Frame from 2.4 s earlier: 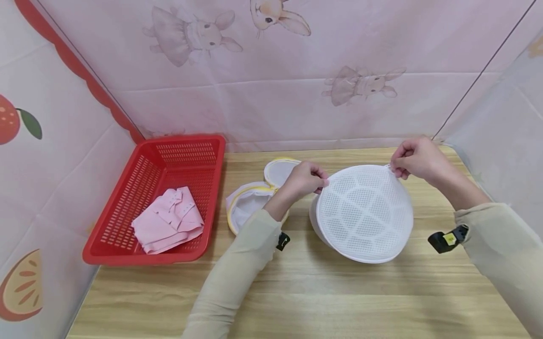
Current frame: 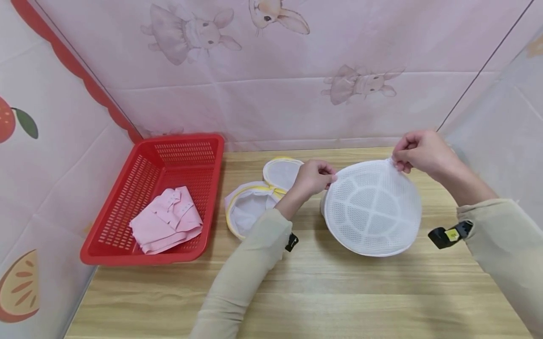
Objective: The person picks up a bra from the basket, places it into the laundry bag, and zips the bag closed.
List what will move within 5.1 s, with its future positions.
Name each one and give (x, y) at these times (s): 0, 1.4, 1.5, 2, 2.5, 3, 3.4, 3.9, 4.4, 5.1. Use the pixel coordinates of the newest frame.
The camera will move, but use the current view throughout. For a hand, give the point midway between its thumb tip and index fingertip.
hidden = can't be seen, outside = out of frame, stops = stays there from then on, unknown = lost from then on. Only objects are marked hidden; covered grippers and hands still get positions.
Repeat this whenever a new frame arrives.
large white mesh laundry bag: (372, 208) (373, 199) stops
left hand: (332, 178) (327, 190) (327, 190) (329, 192) (330, 191) (323, 189) (311, 189) (296, 191) (284, 197) (272, 197)
right hand: (390, 158) (399, 160) (400, 165) (407, 180) (408, 180) (409, 178) (411, 172) (391, 169) (368, 177) (333, 186)

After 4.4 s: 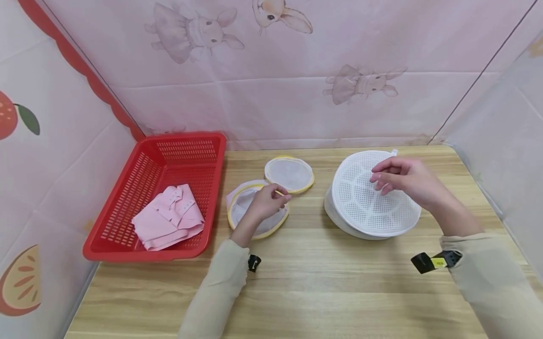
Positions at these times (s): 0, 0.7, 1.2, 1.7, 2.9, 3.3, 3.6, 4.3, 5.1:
left hand: (285, 195) (274, 195) (271, 193) (269, 193) (254, 178) (234, 168) (216, 162) (166, 173) (153, 189)
right hand: (369, 175) (335, 185) (316, 191) (303, 198) (286, 211) (285, 214) (284, 215) (284, 220) (282, 222)

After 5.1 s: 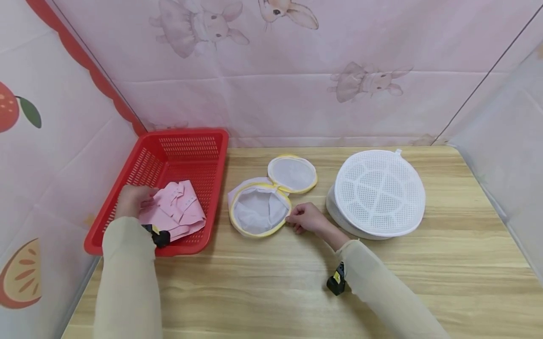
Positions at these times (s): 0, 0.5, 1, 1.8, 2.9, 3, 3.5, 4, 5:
pink bra: (173, 212) (174, 212) (175, 211) (180, 208) (188, 198) (188, 197) (190, 194) (190, 193) (179, 189)
left hand: (154, 184) (149, 189) (148, 202) (150, 205) (164, 197) (165, 196) (168, 195) (166, 191) (149, 177)
right hand: (284, 220) (284, 220) (284, 219) (284, 220) (284, 216) (284, 215) (283, 217) (286, 216) (289, 207)

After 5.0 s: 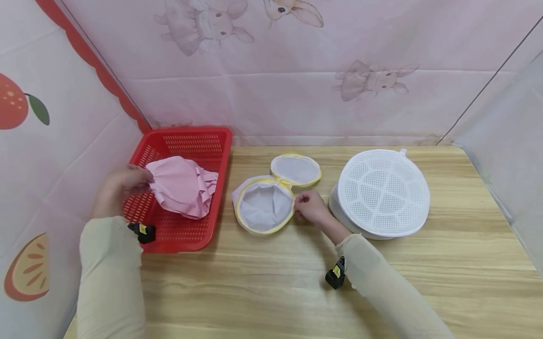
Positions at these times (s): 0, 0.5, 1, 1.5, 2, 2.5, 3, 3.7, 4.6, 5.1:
small yellow-trimmed mesh laundry bag: (266, 201) (266, 200) (267, 198) (266, 198) (266, 198) (270, 200) (273, 204) (278, 211) (281, 210) (285, 210)
pink bra: (182, 186) (184, 175) (186, 161) (188, 144) (221, 154) (246, 172) (255, 185) (260, 198) (268, 209) (272, 215)
right hand: (291, 206) (291, 202) (290, 198) (289, 196) (288, 197) (289, 198) (290, 198) (291, 194) stops

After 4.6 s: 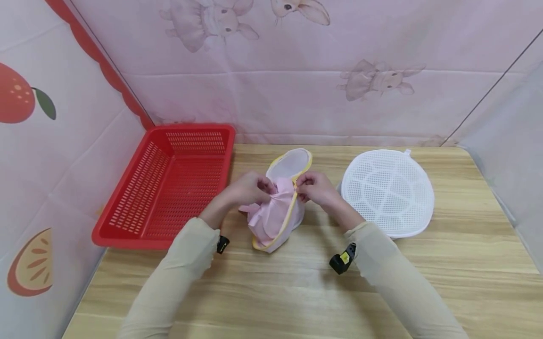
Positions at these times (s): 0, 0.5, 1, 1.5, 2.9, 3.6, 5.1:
small yellow-trimmed mesh laundry bag: (284, 209) (288, 209) (290, 209) (293, 210) (298, 208) (299, 211) (296, 207)
pink bra: (271, 208) (274, 213) (274, 221) (276, 220) (283, 214) (283, 216) (286, 197)
left hand: (268, 198) (280, 198) (283, 203) (285, 208) (284, 208) (294, 201) (265, 231)
right hand: (293, 189) (293, 190) (291, 190) (296, 182) (307, 181) (301, 193) (306, 190)

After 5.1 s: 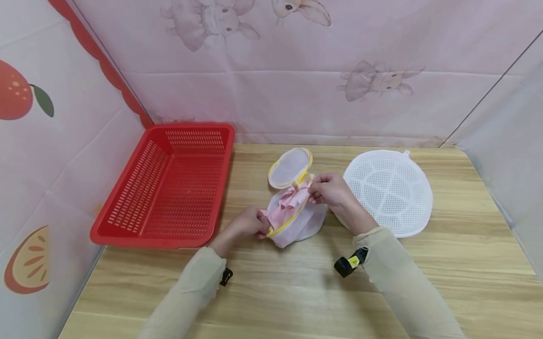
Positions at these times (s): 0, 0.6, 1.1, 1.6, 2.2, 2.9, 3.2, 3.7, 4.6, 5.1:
small yellow-trimmed mesh laundry bag: (295, 207) (293, 202) (286, 198) (284, 196) (280, 196) (280, 194) (283, 193) (284, 198) (281, 195) (280, 194)
pink bra: (286, 206) (286, 206) (286, 206) (286, 206) (285, 192) (285, 188) (281, 193) (283, 202) (278, 198) (278, 198)
left hand: (264, 230) (260, 203) (257, 178) (253, 171) (257, 175) (265, 182) (261, 183) (264, 192) (251, 182) (245, 180)
right hand: (306, 189) (308, 191) (309, 202) (309, 196) (297, 205) (283, 208) (287, 200) (287, 201) (304, 193) (309, 197)

